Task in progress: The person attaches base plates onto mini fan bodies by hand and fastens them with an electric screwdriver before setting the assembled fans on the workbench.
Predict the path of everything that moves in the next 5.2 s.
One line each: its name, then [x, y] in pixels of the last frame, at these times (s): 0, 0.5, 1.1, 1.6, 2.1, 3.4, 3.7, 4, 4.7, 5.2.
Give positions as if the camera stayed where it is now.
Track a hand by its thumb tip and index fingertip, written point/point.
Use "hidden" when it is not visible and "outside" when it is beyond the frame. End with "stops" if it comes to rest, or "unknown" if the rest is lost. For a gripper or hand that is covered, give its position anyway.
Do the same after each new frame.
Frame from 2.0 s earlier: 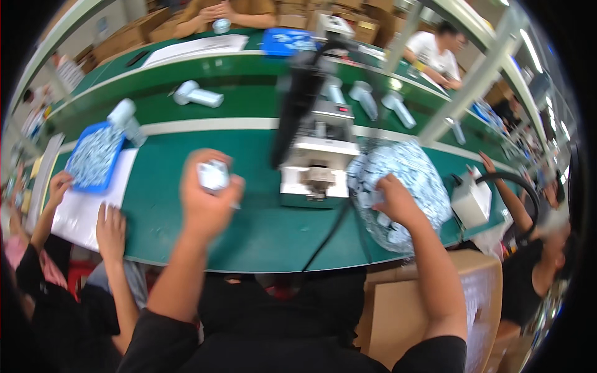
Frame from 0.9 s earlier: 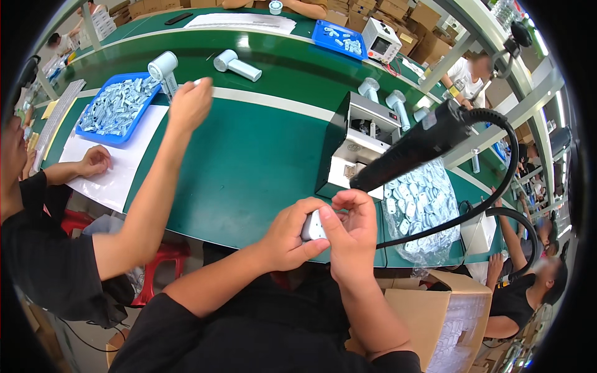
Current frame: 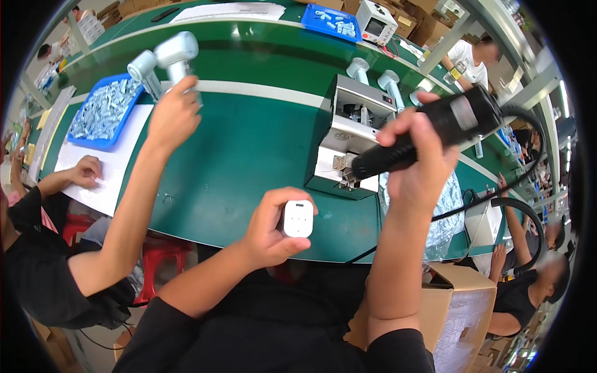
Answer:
black electric screwdriver: [427, 132] [421, 142] [473, 208] [462, 213] [458, 168] [421, 151] [466, 227] [461, 233] [467, 199] [415, 176]
light blue mini fan body: [294, 221] [311, 213] [328, 214] [324, 213] [323, 215] [320, 214] [323, 213] [327, 214] [266, 179] [79, 172]
light blue base plate: [298, 218] [315, 221] [332, 224] [336, 224] [327, 224] [327, 223] [332, 224] [338, 224] [278, 182] [214, 145]
left hand: [310, 249]/[303, 197] [323, 247]/[318, 198] [338, 248]/[336, 203] [342, 248]/[340, 204] [335, 256]/[331, 205] [336, 255]/[330, 203] [340, 254]/[336, 204] [344, 254]/[340, 205] [278, 204]/[277, 168] [268, 110]/[267, 100]
right hand: [415, 115]/[416, 93] [420, 122]/[410, 112] [554, 227]/[510, 141] [534, 241]/[489, 165] [504, 162]/[465, 119] [421, 133]/[408, 124] [542, 248]/[508, 171] [536, 260]/[499, 186] [489, 218]/[457, 152] [405, 192]/[426, 140]

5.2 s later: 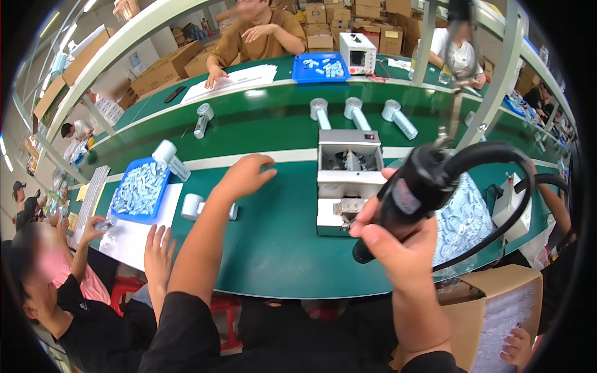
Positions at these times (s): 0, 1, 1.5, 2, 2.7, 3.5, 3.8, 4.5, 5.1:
black electric screwdriver: [406, 200] [292, 152] [292, 152] [292, 152] [402, 155] [432, 223] [417, 221] [410, 169] [393, 180]
light blue mini fan body: [320, 112] [233, 147] [295, 275] [295, 281] [301, 265] [323, 266] [326, 266] [320, 266] [318, 266]
light blue base plate: hidden hidden [303, 297] [292, 274] [305, 262] [328, 263] [331, 263] [325, 263] [322, 263]
left hand: [273, 173]/[271, 164] [247, 133]/[229, 129] [307, 284]/[296, 249] [311, 292]/[299, 246] [308, 281]/[309, 243] [342, 281]/[334, 244] [347, 281]/[337, 245] [339, 281]/[332, 245] [337, 281]/[331, 244]
right hand: [364, 228]/[384, 172] [413, 212]/[418, 201] [320, 305]/[323, 285] [309, 250]/[326, 230] [361, 158]/[367, 147] [479, 207]/[427, 153] [438, 219]/[402, 168] [373, 166]/[378, 148] [358, 183]/[365, 165]

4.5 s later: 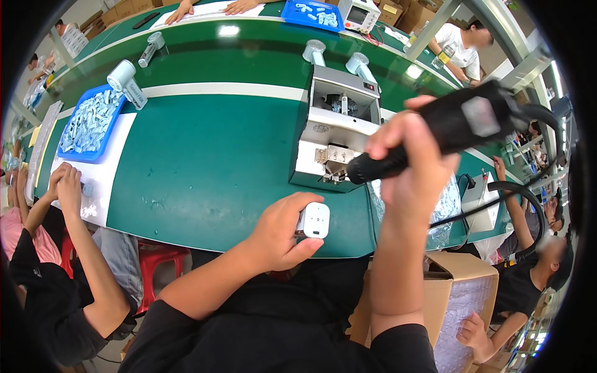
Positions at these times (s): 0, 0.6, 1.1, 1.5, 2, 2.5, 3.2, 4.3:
black electric screwdriver: [434, 132] [409, 138] [461, 180] [459, 176] [430, 138] [353, 69] stops
light blue mini fan body: [307, 222] [306, 222] [312, 222] [313, 222] [228, 155] [170, 125] stops
light blue mini fan body: [314, 52] [314, 52] [314, 52] [314, 52] [314, 52] [314, 52] [323, 43] [253, 219]
light blue base plate: [316, 220] [316, 220] [323, 220] [324, 222] [256, 159] hidden hidden [203, 124]
left hand: [323, 242]/[318, 197] [322, 241]/[318, 197] [329, 240]/[325, 202] [328, 242]/[326, 202] [253, 176]/[256, 144] [228, 106]/[229, 86] [292, 62]/[275, 58] [283, 224]/[273, 196]
right hand: [405, 115]/[408, 99] [375, 131]/[382, 114] [500, 169]/[469, 114] [485, 172]/[456, 119] [377, 154]/[392, 106] [328, 187]/[399, 162] [428, 180]/[428, 179] [293, 239]/[290, 234]

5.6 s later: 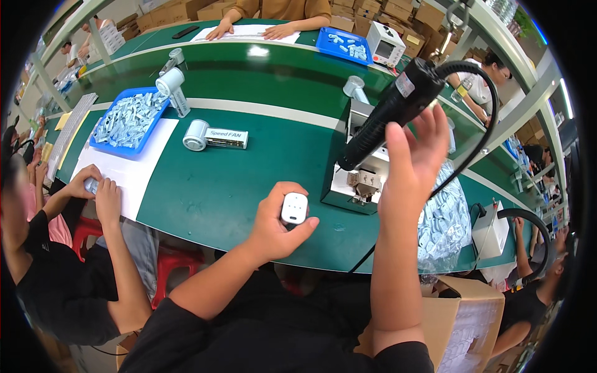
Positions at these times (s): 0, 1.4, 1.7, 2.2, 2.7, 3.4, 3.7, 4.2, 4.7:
black electric screwdriver: [390, 114] [469, 191] [459, 179] [461, 176] [425, 157] [460, 174] [457, 170] [465, 184] [368, 136]
light blue mini fan body: [292, 213] [342, 213] [342, 213] [342, 215] [337, 214] [344, 216] [345, 215] [243, 162] [225, 167]
light blue base plate: [295, 208] [346, 213] [348, 213] [347, 216] [341, 214] [350, 217] [350, 216] [276, 164] [261, 168]
left hand: [315, 222]/[304, 197] [353, 233]/[350, 198] [355, 232]/[353, 199] [356, 237]/[350, 199] [353, 237]/[344, 200] [359, 239]/[352, 201] [359, 239]/[352, 200] [277, 180]/[275, 155] [279, 138]/[281, 120]
right hand: [388, 124]/[429, 103] [494, 188]/[481, 147] [475, 166]/[460, 137] [472, 169]/[461, 132] [400, 147]/[408, 137] [473, 158]/[458, 133] [461, 154]/[450, 132] [460, 184]/[455, 144] [356, 179]/[372, 152]

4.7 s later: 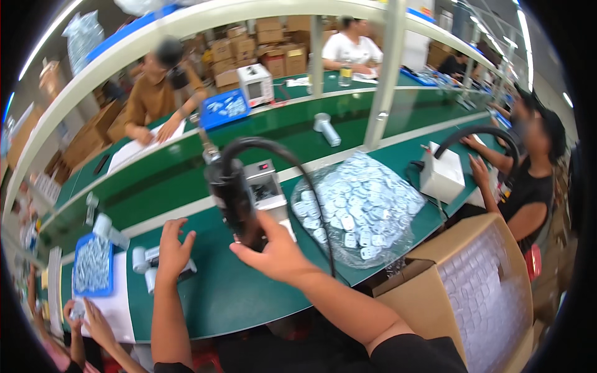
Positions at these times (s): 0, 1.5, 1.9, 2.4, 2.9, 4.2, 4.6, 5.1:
black electric screwdriver: [235, 203] [259, 169] [259, 169] [259, 169] [259, 169] [307, 186] [301, 190] [332, 242]
light blue mini fan body: hidden [226, 307] [232, 309] [196, 319] [211, 316] [231, 301] [230, 301] [242, 300]
light blue base plate: hidden [325, 230] [337, 226] [228, 299] [235, 308] [262, 298] [261, 298] [273, 296]
left hand: [192, 235]/[185, 220] [251, 297]/[237, 288] [265, 305]/[238, 285] [210, 327]/[217, 281] [249, 317]/[236, 284] [277, 315]/[261, 281] [276, 315]/[262, 281] [288, 311]/[270, 279]
right hand: [235, 248]/[243, 215] [327, 236]/[324, 221] [330, 234]/[331, 218] [232, 293]/[227, 287] [231, 295]/[224, 277] [257, 205]/[261, 187] [254, 213]/[257, 194] [296, 260]/[270, 210]

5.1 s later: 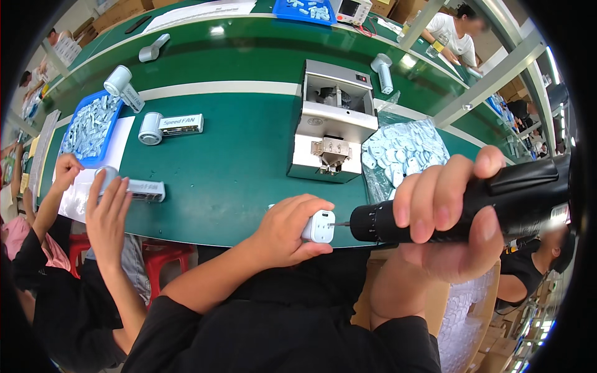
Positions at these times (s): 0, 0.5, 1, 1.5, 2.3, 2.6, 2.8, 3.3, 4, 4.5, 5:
black electric screwdriver: [462, 207] [453, 219] [411, 117] [422, 155] [446, 245] [468, 243] [455, 168] [397, 124] [327, 79] stops
light blue mini fan body: [312, 228] [313, 229] [308, 227] [307, 227] [314, 229] [310, 227] [260, 182] [181, 156] stops
light blue base plate: [323, 227] [324, 228] [319, 226] [319, 226] [325, 227] [322, 225] [286, 185] [252, 170] [215, 153] stops
left hand: [332, 251]/[329, 206] [331, 257]/[330, 207] [327, 257]/[325, 202] [327, 258]/[324, 204] [332, 260]/[330, 204] [330, 254]/[325, 206] [291, 208]/[283, 171] [252, 125]/[254, 117] [259, 124]/[262, 117] [258, 128]/[256, 119] [273, 126]/[272, 121]
right hand: [496, 223]/[483, 148] [462, 243]/[460, 172] [378, 108]/[388, 93] [397, 152]/[405, 122] [456, 278]/[469, 205] [494, 278]/[501, 172] [402, 180]/[418, 135] [327, 172]/[344, 150] [449, 141]/[456, 131] [396, 196]/[397, 188] [404, 221]/[404, 207]

